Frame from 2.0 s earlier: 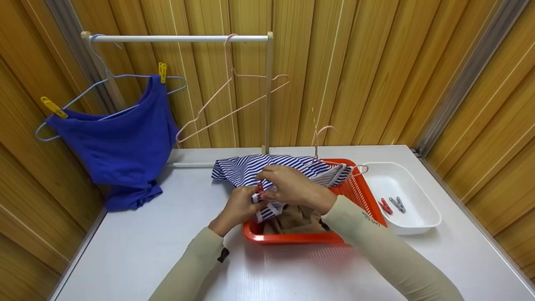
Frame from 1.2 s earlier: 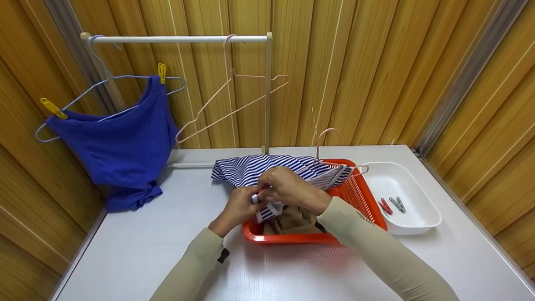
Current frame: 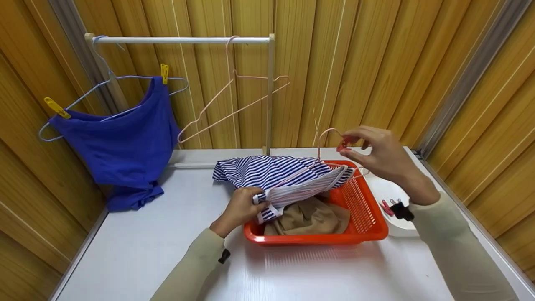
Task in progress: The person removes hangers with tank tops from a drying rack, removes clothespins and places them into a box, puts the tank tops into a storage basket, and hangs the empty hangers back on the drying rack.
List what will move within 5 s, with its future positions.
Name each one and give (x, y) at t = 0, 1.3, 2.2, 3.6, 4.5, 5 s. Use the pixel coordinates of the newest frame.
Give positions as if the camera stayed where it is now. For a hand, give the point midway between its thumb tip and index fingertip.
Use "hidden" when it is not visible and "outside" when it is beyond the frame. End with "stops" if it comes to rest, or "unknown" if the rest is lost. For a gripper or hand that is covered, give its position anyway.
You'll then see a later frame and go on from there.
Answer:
red clothespin: (343, 146) (382, 197) (388, 208) stops
left hand: (271, 204) (272, 203) (272, 203) (272, 204) (252, 206) (250, 208)
right hand: (345, 149) (382, 198) (377, 185) (354, 174) (355, 175) (365, 173)

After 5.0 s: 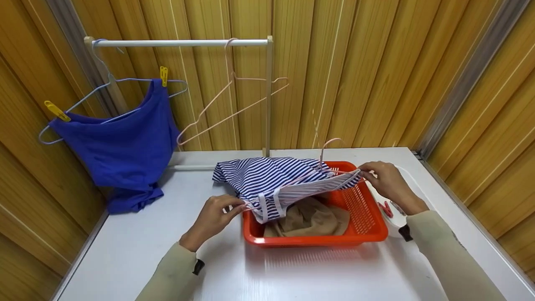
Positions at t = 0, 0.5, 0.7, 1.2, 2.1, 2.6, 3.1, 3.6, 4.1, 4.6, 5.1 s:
left hand: (250, 209) (248, 209) (246, 209) (245, 209) (246, 208) (246, 209) (246, 209) (247, 208) (248, 208) (253, 199) (288, 185)
right hand: (364, 174) (372, 173) (374, 174) (373, 180) (366, 175) (368, 170) (369, 170) (370, 172) (372, 173) (374, 178) (372, 181)

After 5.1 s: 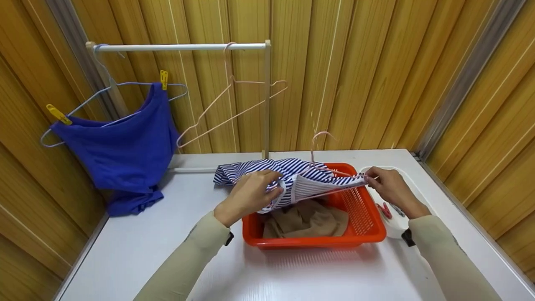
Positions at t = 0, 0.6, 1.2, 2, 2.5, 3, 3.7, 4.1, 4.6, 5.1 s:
pink wire hanger: (309, 178) (312, 180) (311, 181) (307, 180) (302, 179) (302, 179) (294, 178) (279, 176) (261, 164) (242, 153)
left hand: (287, 186) (269, 195) (237, 206) (238, 224) (232, 204) (258, 198) (245, 197) (230, 194) (211, 188) (192, 183)
right hand: (370, 182) (371, 183) (373, 184) (371, 184) (368, 184) (368, 186) (365, 190) stops

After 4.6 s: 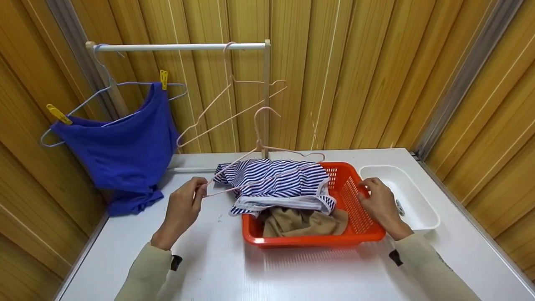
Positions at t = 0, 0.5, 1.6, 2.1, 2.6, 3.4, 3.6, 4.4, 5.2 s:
pink wire hanger: (262, 163) (242, 153) (207, 139) (201, 132) (209, 121) (226, 106) (227, 103) (233, 98) (233, 102)
left hand: (211, 187) (192, 183) (155, 175) (152, 170) (162, 158) (182, 140) (186, 136) (197, 127) (192, 131)

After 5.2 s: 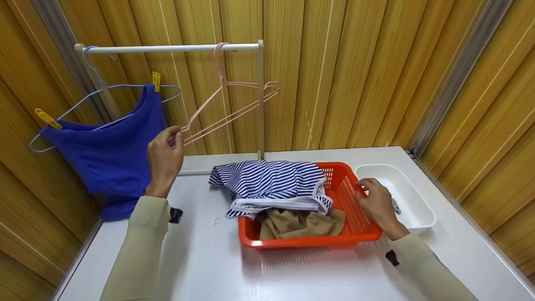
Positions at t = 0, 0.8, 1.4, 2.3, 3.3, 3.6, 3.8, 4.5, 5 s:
left hand: (186, 133) (179, 159) (223, 194) (251, 202) (242, 193) (236, 189) (237, 189) (249, 174) (276, 204)

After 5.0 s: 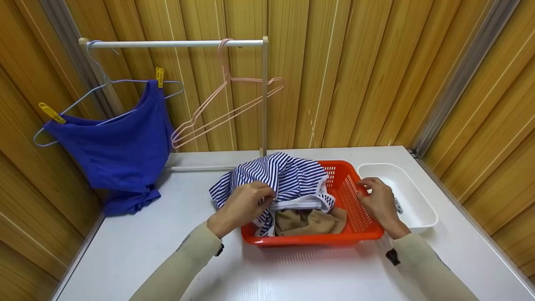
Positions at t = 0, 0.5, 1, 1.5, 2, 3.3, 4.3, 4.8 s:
left hand: (278, 202) (272, 203) (232, 181) (226, 190) (224, 181) (272, 201) (247, 172) (244, 165)

